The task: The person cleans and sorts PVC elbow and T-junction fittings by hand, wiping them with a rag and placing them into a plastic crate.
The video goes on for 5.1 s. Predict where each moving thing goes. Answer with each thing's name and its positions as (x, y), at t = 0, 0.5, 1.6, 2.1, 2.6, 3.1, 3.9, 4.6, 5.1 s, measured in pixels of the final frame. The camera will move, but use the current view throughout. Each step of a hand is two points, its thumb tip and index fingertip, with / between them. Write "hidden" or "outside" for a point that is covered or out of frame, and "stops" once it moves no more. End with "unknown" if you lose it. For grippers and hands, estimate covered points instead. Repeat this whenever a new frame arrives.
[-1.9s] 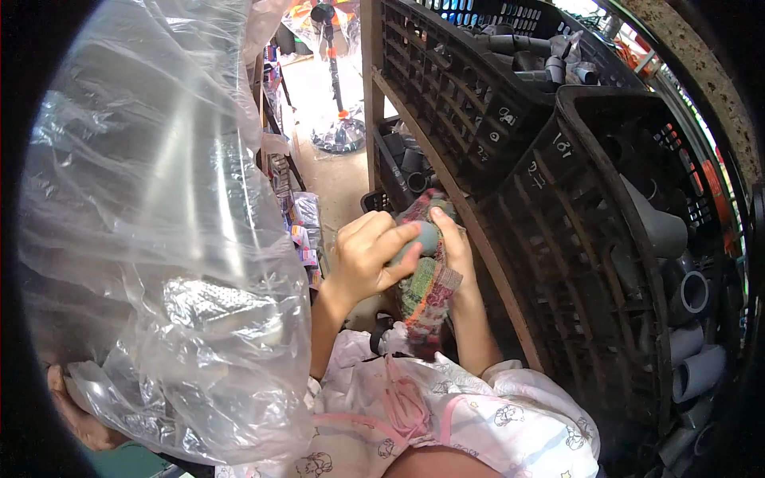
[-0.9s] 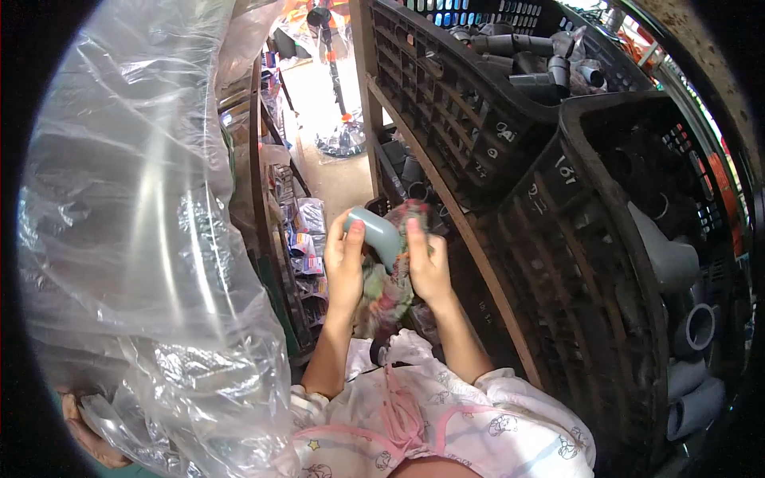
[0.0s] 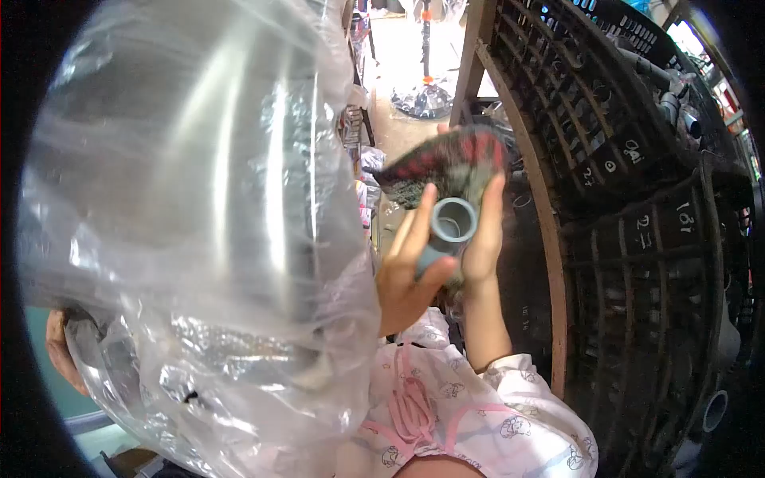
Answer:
multicolored woven rag: (452, 165) (449, 152) (443, 121) (429, 213) (440, 152) (433, 266) (397, 158) (435, 213) (449, 244)
gray PVC elbow fitting: (445, 237) (435, 126) (431, 129) (426, 141) (405, 173) (423, 176) (424, 182) (426, 191) (435, 214)
left hand: (455, 261)/(421, 191) (441, 130)/(422, 97) (430, 124)/(428, 127) (446, 152)/(423, 143) (235, 164)/(249, 168) (66, 342)/(74, 323) (64, 346)/(69, 324) (66, 351)/(69, 326) (67, 353)/(69, 324)
right hand: (508, 174)/(452, 138) (467, 64)/(428, 67) (497, 74)/(454, 59) (451, 103)/(439, 138) (426, 159)/(431, 151) (433, 145)/(407, 143) (402, 144)/(404, 156) (472, 130)/(449, 142) (469, 134)/(447, 154)

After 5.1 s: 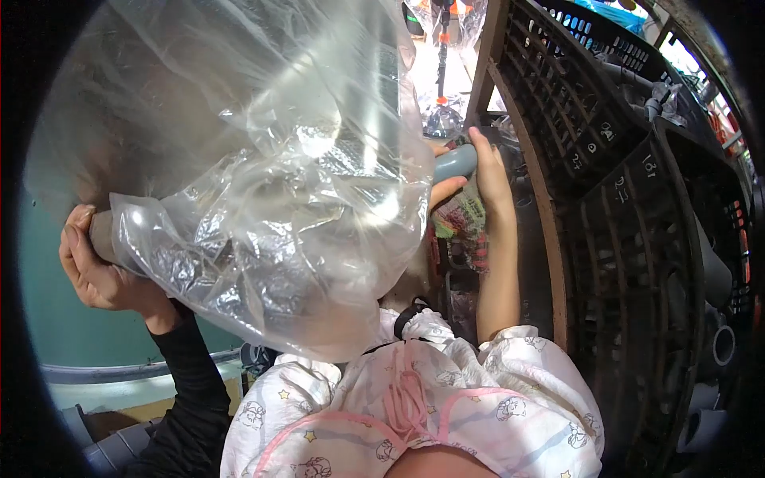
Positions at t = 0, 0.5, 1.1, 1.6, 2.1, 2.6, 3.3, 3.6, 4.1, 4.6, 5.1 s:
multicolored woven rag: (460, 217) (441, 123) (453, 231) (459, 219) (467, 206) (476, 191) (485, 303) (506, 372) (498, 409) (477, 462) (467, 422)
gray PVC elbow fitting: (454, 163) (450, 174) (444, 189) (447, 201) (449, 211) (451, 219) (477, 282) (521, 330) (736, 250) hidden hidden
left hand: (78, 259)/(88, 236) (70, 260)/(80, 231) (91, 242)/(104, 212) (391, 160)/(410, 168) (434, 177)/(422, 165) (429, 205)/(445, 228) (475, 302)/(468, 270) (512, 334)/(506, 308) (736, 267)/(746, 204) (709, 198)/(705, 173) (740, 211)/(725, 169)
right hand: (479, 125)/(461, 143) (458, 124)/(436, 135) (435, 133)/(421, 151) (431, 133)/(431, 143) (449, 129)/(438, 125) (488, 199)/(481, 194) (515, 244)/(500, 254) (548, 353)/(549, 328) (540, 399)/(528, 392) (491, 473)/(487, 465) (492, 438)/(490, 434)

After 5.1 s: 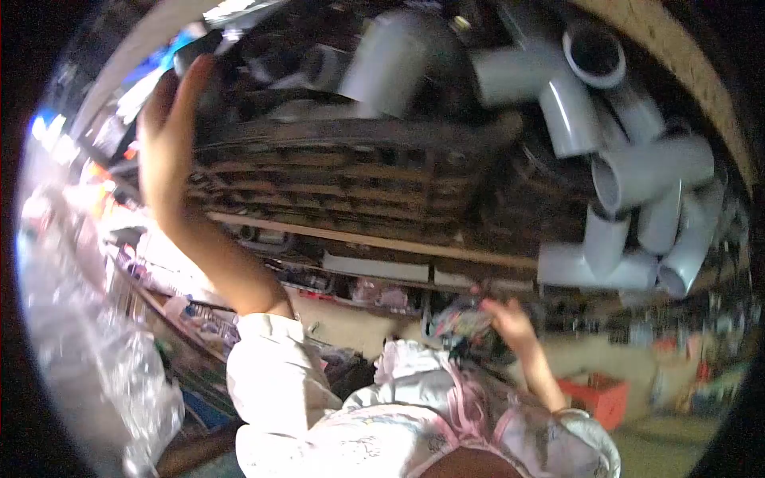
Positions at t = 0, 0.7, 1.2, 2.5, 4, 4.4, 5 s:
multicolored woven rag: (461, 325) (390, 301) (289, 336) (330, 340) (329, 313) (311, 318) (254, 309)
gray PVC elbow fitting: (201, 74) (345, 367) (218, 309) (281, 295) (231, 296) (221, 275) (162, 254)
left hand: (199, 68)/(194, 68) (299, 379)/(309, 334) (218, 307)/(216, 290) (238, 273)/(261, 288) (255, 304)/(221, 279) (200, 274)/(211, 265) (100, 237)/(110, 225)
right hand: (486, 302)/(487, 301) (467, 215)/(351, 219) (176, 258)/(173, 244) (282, 291)/(290, 281) (180, 252)/(214, 255) (200, 248)/(226, 246) (121, 189)/(138, 218)

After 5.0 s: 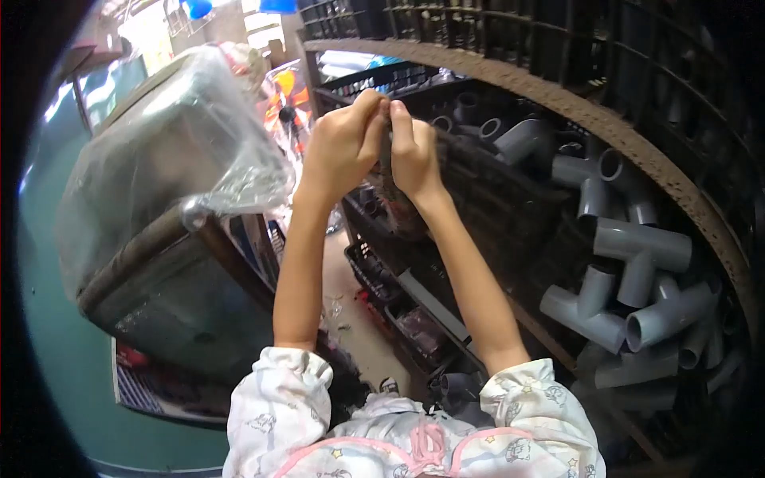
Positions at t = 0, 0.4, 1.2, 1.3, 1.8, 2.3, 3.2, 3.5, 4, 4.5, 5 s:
multicolored woven rag: (394, 197) (425, 242) (397, 239) (385, 191) (383, 224) (396, 297) (406, 312) (416, 334) (406, 311) (416, 345) (400, 356)
gray PVC elbow fitting: (386, 137) (379, 124) (359, 150) (359, 159) (365, 187) (364, 151) hidden hidden hidden hidden hidden
left hand: (379, 105)/(378, 107) (359, 86)/(364, 97) (351, 151)/(357, 142) (350, 161)/(361, 152) (350, 188)/(376, 180) (367, 141)/(373, 143) (504, 95)/(502, 83) (492, 90)/(489, 78) (508, 104)/(505, 89) (501, 93)/(498, 74) (457, 121)/(455, 112)
right hand: (397, 102)/(378, 119) (392, 85)/(383, 119) (402, 122)/(395, 140) (404, 104)/(395, 121) (404, 116)/(382, 137) (399, 269)/(391, 258) (414, 320)/(416, 306) (423, 317)/(421, 307) (415, 315)/(415, 304) (424, 316)/(421, 303) (407, 326)/(405, 316)

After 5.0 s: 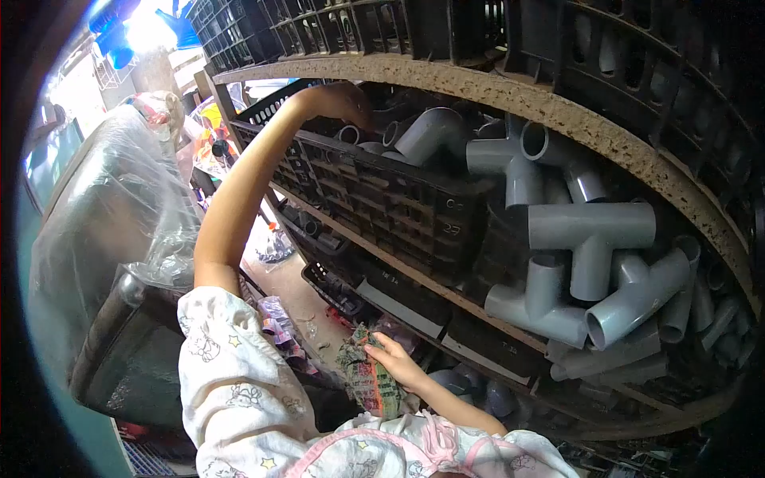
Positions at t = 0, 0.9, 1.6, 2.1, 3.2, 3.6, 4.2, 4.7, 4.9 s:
multicolored woven rag: (368, 376) (369, 346) (305, 251) (320, 284) (309, 306) (313, 314) (328, 250) (287, 248) (297, 265)
gray PVC elbow fitting: hidden (305, 122) (299, 291) (300, 272) (280, 282) (279, 286) (275, 266) (289, 275) (297, 289)
left hand: (367, 125)/(365, 116) (282, 132)/(268, 119) (270, 250)/(293, 231) (303, 250)/(292, 229) (275, 256)/(270, 241) (272, 263)/(265, 245) (273, 271)/(255, 241) (296, 279)/(284, 251) (309, 289)/(274, 256)
right hand: (366, 346)/(364, 335) (390, 319)/(380, 305) (328, 266)/(310, 244) (336, 275)/(321, 268) (310, 276)/(299, 274) (311, 277)/(297, 279) (360, 234)/(370, 198) (306, 273)/(301, 256) (305, 256)/(306, 244)

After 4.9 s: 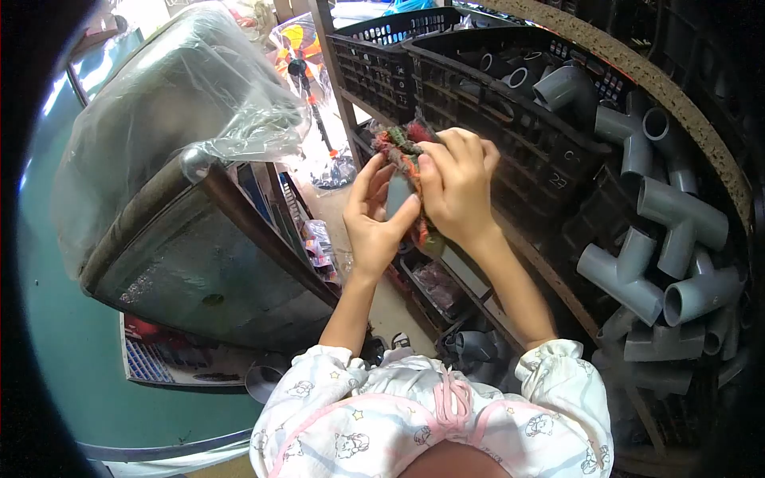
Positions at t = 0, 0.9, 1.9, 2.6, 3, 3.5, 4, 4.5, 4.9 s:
multicolored woven rag: (409, 167) (421, 221) (436, 199) (447, 216) (449, 253) (477, 234) (423, 200) (456, 142) (439, 139)
gray PVC elbow fitting: (399, 194) (402, 176) (418, 157) (428, 217) (418, 233) (419, 195) (413, 161) (420, 142) (411, 117)
left hand: (413, 195)/(382, 153) (419, 172)/(406, 159) (427, 182)/(424, 176) (419, 210)/(408, 218) (411, 203)/(398, 231) (381, 175)/(412, 193) (384, 161)/(417, 175) (395, 134)/(416, 161) (387, 108)/(414, 132)
right hand: (423, 159)/(423, 149) (431, 156)/(428, 167) (439, 180)/(443, 180) (441, 187)/(434, 180) (424, 192)/(430, 208) (473, 198)/(447, 171) (415, 170)/(423, 168) (436, 87)/(436, 105) (428, 82)/(438, 84)

